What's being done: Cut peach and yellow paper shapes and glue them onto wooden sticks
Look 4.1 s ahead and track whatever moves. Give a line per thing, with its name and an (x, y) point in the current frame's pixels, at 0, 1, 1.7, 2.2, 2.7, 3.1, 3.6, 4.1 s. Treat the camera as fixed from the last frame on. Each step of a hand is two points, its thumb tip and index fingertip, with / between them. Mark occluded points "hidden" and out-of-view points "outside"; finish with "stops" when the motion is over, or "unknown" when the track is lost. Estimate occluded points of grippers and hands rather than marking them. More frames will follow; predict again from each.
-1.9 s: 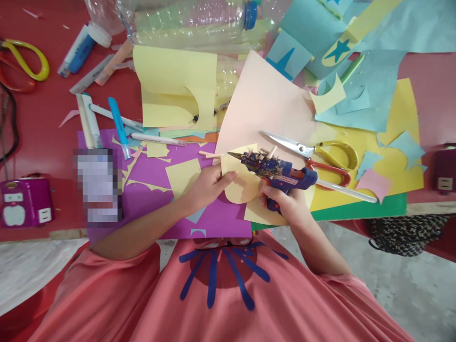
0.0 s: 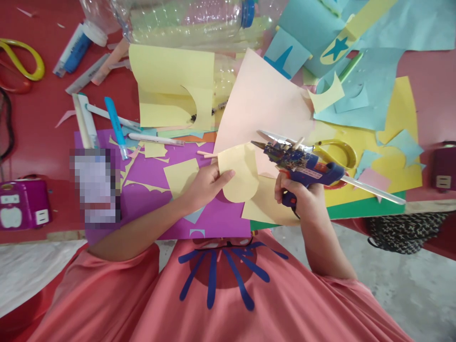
blue hot glue gun: (301, 165) (289, 168) (303, 165) (367, 147) (377, 125) (368, 123) stops
rounded yellow paper cutout: (239, 173) (239, 174) (239, 172) (239, 172) (240, 171) (239, 168) (262, 140) (248, 156)
thin peach-colored stick: hidden hidden hidden hidden hidden hidden (227, 153) (216, 130)
left hand: (228, 168)/(223, 174) (228, 168)/(222, 177) (228, 169)/(223, 176) (228, 168)/(227, 171) (227, 168)/(226, 169) (228, 165)/(226, 170) (208, 153)/(209, 152) (202, 137)/(202, 138)
right hand: (268, 179)/(271, 186) (259, 183)/(261, 190) (270, 179)/(272, 183) (338, 160)/(328, 158) (361, 120)/(365, 140) (274, 151)/(267, 152) (257, 133)/(253, 134) (243, 141)/(237, 147)

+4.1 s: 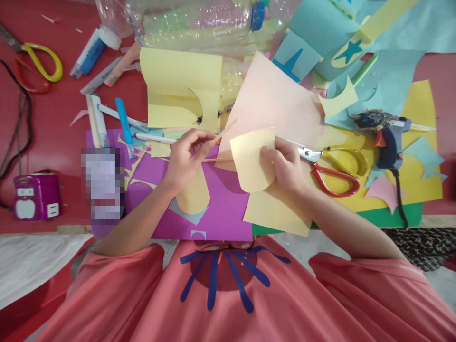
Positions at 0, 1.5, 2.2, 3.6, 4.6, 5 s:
rounded yellow paper cutout: (253, 160) (242, 171) (242, 171) (244, 167) (236, 175) (233, 183)
thin peach-colored stick: (222, 132) (232, 147) (234, 149) (239, 143) (229, 155) (233, 162)
left hand: (207, 139)/(207, 140) (215, 151)/(215, 147) (214, 151)/(213, 149) (207, 145)/(206, 148) (219, 158)/(215, 155) (222, 165)/(220, 162)
right hand: (249, 144)/(243, 150) (235, 161)/(245, 170) (233, 160)/(241, 171) (237, 152)/(245, 163) (231, 161)/(235, 175) (230, 170)/(227, 163)

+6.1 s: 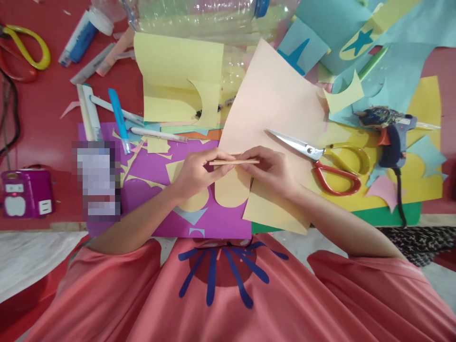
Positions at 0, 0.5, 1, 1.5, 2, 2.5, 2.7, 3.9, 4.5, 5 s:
left hand: (226, 164)/(226, 160) (222, 157)/(215, 156) (219, 157)/(213, 145) (221, 159)/(216, 132) (222, 161)/(219, 135) (207, 143)/(208, 127) (222, 161)/(225, 149) (220, 161)/(221, 132) (220, 167)/(216, 125) (220, 163)/(218, 130)
right hand: (228, 164)/(228, 162) (233, 156)/(234, 156) (235, 157)/(234, 157) (232, 159)/(230, 155) (233, 159)/(230, 159) (232, 159)/(230, 160) (232, 160)/(229, 161) (233, 157)/(231, 160) (232, 160)/(229, 160) (231, 165)/(226, 154)

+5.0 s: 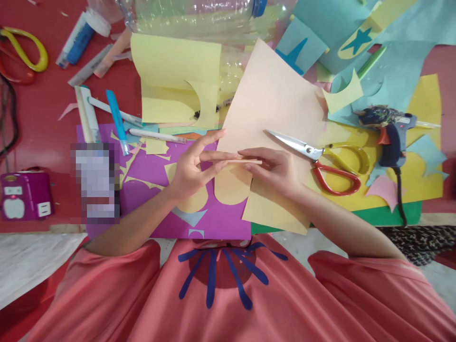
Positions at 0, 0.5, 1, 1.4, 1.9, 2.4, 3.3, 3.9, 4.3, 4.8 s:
rounded yellow paper cutout: (233, 183) (235, 182) (235, 182) (235, 185) (231, 189) (238, 180) (232, 180) (233, 174) (243, 151) (265, 134)
thin peach-colored stick: (237, 161) (238, 160) (237, 161) (237, 162) (236, 163) (240, 157) (235, 156) (235, 149) (248, 127) (270, 111)
left hand: (219, 164)/(217, 131) (219, 164)/(218, 135) (220, 162)/(216, 136) (220, 163)/(216, 137) (220, 162)/(211, 141) (218, 159)/(207, 139) (216, 159)/(218, 153) (211, 148)/(208, 147) (183, 127)/(193, 129) (182, 118)/(196, 124)
right hand: (230, 165)/(225, 154) (231, 161)/(222, 153) (233, 161)/(221, 158) (234, 159)/(220, 160) (232, 164)/(217, 161) (236, 154)/(240, 157) (235, 157)/(230, 150) (243, 147)/(248, 150) (261, 129)/(265, 134) (287, 114)/(288, 119)

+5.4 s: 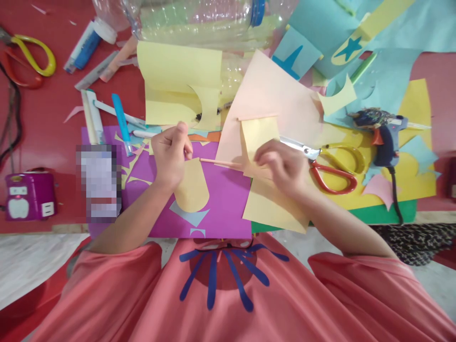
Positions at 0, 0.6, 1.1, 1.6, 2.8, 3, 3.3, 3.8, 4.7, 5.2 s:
blue hot glue gun: (383, 126) (383, 126) (383, 126) (383, 126) (383, 126) (383, 126) (385, 127) (417, 125) (282, 133) (276, 142)
rounded yellow paper cutout: (191, 187) (191, 188) (214, 182) (237, 168) (219, 154) (213, 150) (240, 171) (234, 169) (213, 170) (217, 169)
left hand: (173, 118)/(181, 148) (181, 119)/(183, 114) (160, 111)/(171, 116) (203, 144)/(218, 136) (204, 140)/(215, 138) (200, 137)/(209, 133) (230, 154)/(239, 156) (225, 150)/(233, 153) (214, 153)/(211, 158) (211, 147)/(201, 164)
right hand: (253, 155)/(245, 169) (186, 175)/(178, 167) (213, 170)/(201, 157) (240, 154)/(243, 149) (277, 145)/(263, 154) (337, 141)/(334, 135) (345, 149)/(373, 146) (373, 135)/(374, 150) (260, 149)/(259, 157) (256, 154)/(259, 166)

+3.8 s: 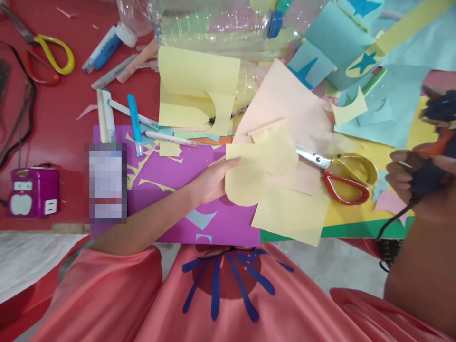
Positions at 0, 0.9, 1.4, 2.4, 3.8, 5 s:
blue hot glue gun: (440, 138) (299, 140) (293, 149) stops
rounded yellow paper cutout: (246, 174) (225, 174) (228, 173) (228, 174) (229, 172) (226, 166)
left hand: (236, 155)/(244, 158) (225, 157)/(221, 162) (223, 151)/(211, 168) (223, 152)/(210, 167) (221, 149)/(212, 165) (214, 143)/(196, 158)
right hand: (392, 146)/(392, 161) (274, 155)/(272, 163) (270, 159)/(271, 172) (267, 161)/(270, 174) (267, 162)/(272, 178) (268, 160)/(273, 178)

